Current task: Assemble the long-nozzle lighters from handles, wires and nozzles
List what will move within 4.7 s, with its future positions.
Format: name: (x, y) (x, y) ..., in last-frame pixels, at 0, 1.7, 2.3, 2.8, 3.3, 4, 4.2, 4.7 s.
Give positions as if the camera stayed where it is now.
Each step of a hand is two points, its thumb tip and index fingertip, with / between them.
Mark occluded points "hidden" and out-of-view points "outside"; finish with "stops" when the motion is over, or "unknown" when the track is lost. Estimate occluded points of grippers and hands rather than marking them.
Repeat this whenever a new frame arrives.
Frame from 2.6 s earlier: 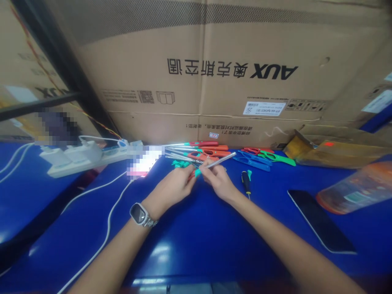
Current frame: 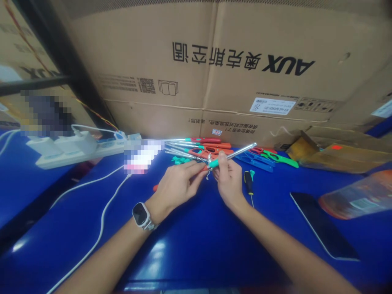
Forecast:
orange long-nozzle lighter: (203, 167) (196, 158) (196, 161) (198, 167) (194, 177) (203, 177) (203, 177) (207, 179)
black and yellow screwdriver: (249, 186) (249, 186) (249, 186) (249, 186) (249, 186) (252, 186) (252, 184) (228, 153)
left hand: (206, 173)/(208, 172) (208, 153)/(210, 155) (193, 144)/(197, 150) (185, 150)/(178, 168) (198, 183)/(202, 175) (238, 185)/(237, 187) (248, 182)/(246, 184) (209, 172)/(209, 169)

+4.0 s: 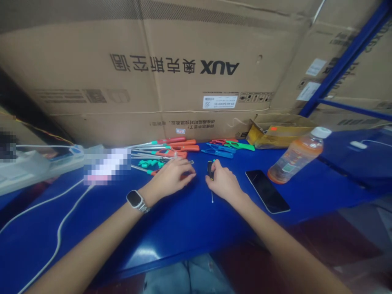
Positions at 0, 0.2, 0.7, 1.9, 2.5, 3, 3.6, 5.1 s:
orange long-nozzle lighter: (160, 175) (160, 175) (165, 176) (149, 178) (155, 180) stops
black and yellow screwdriver: (211, 174) (209, 172) (180, 150) (156, 163) (174, 153) (177, 152) (179, 149) (179, 148)
left hand: (194, 175)/(195, 177) (203, 171)/(203, 173) (168, 169)/(170, 166) (155, 179)/(157, 179) (150, 184)/(154, 181) (162, 176)/(160, 169) (167, 175)/(165, 171) (163, 171)/(164, 173)
right hand: (208, 177)/(211, 171) (206, 172)/(209, 167) (180, 149)/(189, 150) (155, 169)/(159, 163) (174, 153)/(181, 152) (176, 152)/(183, 150) (177, 150)/(184, 149) (176, 148)/(185, 147)

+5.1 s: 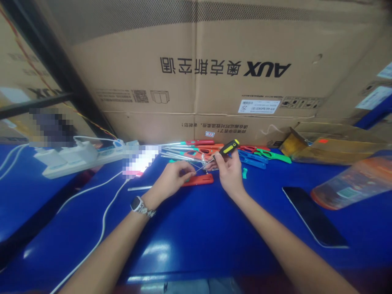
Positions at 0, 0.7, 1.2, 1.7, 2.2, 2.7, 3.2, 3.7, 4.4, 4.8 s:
orange long-nozzle lighter: (187, 182) (186, 181) (184, 181) (184, 181) (183, 181) (177, 182) (176, 183) (176, 183) (175, 182) (183, 181)
black and yellow screwdriver: (223, 153) (225, 149) (222, 150) (216, 152) (207, 152) (207, 152) (205, 153) (207, 153) stops
left hand: (195, 173)/(195, 176) (208, 182)/(206, 173) (204, 183)/(201, 179) (203, 183)/(199, 179) (203, 179)/(200, 176) (209, 168)/(206, 172) (209, 171)/(207, 168) (208, 169)/(210, 172) (207, 169)/(211, 169) (202, 186)/(203, 175)
right hand: (215, 152)/(222, 151) (217, 152)/(224, 151) (213, 154)/(221, 154) (208, 157)/(215, 155) (200, 159)/(202, 157) (199, 160)/(205, 158) (199, 161)/(204, 161) (203, 160)/(200, 159) (204, 163)/(198, 157) (199, 159)/(210, 160)

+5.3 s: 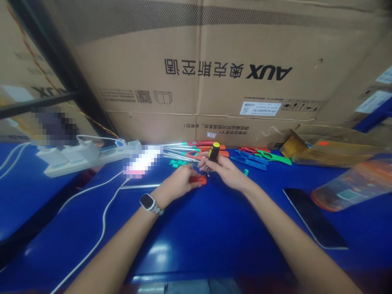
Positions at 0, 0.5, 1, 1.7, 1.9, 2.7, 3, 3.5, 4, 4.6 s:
orange long-nozzle lighter: (184, 181) (184, 181) (184, 181) (177, 183) (176, 183) (185, 182) (183, 183) (201, 176) (203, 148) (204, 150)
black and yellow screwdriver: (213, 154) (215, 154) (213, 154) (210, 155) (209, 156) (213, 151) (224, 172) (225, 189) stops
left hand: (204, 184)/(205, 181) (204, 184)/(203, 181) (204, 184)/(203, 181) (206, 173)/(209, 175) (206, 173)/(210, 177) (201, 186)/(199, 179) (191, 190)/(191, 178) (207, 180)/(212, 174) (203, 149)/(208, 145) (196, 151)/(199, 150)
right hand: (205, 161)/(201, 163) (200, 155)/(202, 155) (201, 160)/(206, 161) (200, 160)/(203, 159) (205, 165)/(199, 162) (206, 155)/(216, 160) (218, 170)/(228, 176) (220, 185)/(213, 167) (214, 153)/(208, 144) (220, 159)/(215, 152)

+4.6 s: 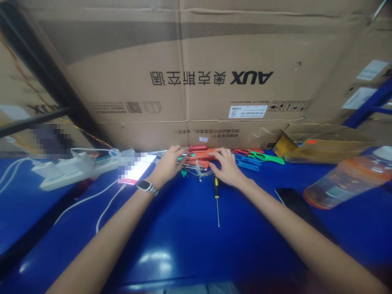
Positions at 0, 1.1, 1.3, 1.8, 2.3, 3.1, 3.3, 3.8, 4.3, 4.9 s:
metal nozzle with wires: hidden (175, 157) (172, 162) (177, 141) (165, 180) (157, 192) stops
blue lighter handle shell: (248, 166) (248, 166) (248, 166) (248, 166) (248, 166) (248, 166) (247, 163) (243, 159) (243, 156) (193, 154)
left hand: (187, 157)/(190, 156) (176, 159)/(178, 157) (174, 164)/(177, 161) (184, 147)/(184, 143) (171, 181)/(174, 180) (236, 167)/(241, 162) (235, 165)/(241, 159) (236, 155)/(240, 156) (238, 150)/(238, 153) (207, 161)/(206, 163)
right hand: (210, 163)/(206, 156) (200, 155)/(202, 158) (202, 161)/(207, 163) (185, 175)/(187, 159) (196, 185)/(195, 188) (256, 168)/(252, 163) (252, 167)/(251, 161) (253, 160)/(251, 162) (250, 158)/(249, 161) (205, 179)/(206, 181)

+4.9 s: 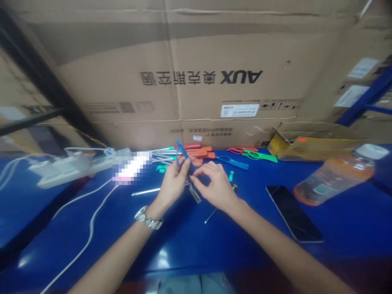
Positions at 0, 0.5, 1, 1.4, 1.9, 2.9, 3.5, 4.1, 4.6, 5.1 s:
metal nozzle with wires: (152, 190) (152, 190) (155, 191) (172, 186) (169, 184) (164, 178) (170, 174) (174, 168) stops
blue lighter handle shell: (183, 154) (173, 206) (177, 200) (185, 191) stops
left hand: (194, 160)/(195, 162) (165, 192)/(165, 189) (165, 207)/(169, 198) (175, 188)/(174, 188) (170, 184)/(170, 184) (164, 173)/(153, 186) (173, 168)/(172, 172) (179, 168)/(181, 164) (185, 172)/(183, 163) (182, 172)/(185, 168)
right hand: (194, 177)/(195, 180) (180, 204)/(181, 207) (185, 195)/(185, 195) (195, 188)/(199, 186) (193, 178)/(194, 177) (187, 182)/(186, 181) (187, 180)/(186, 173) (181, 163)/(190, 169) (183, 163)/(196, 170) (188, 166)/(197, 173)

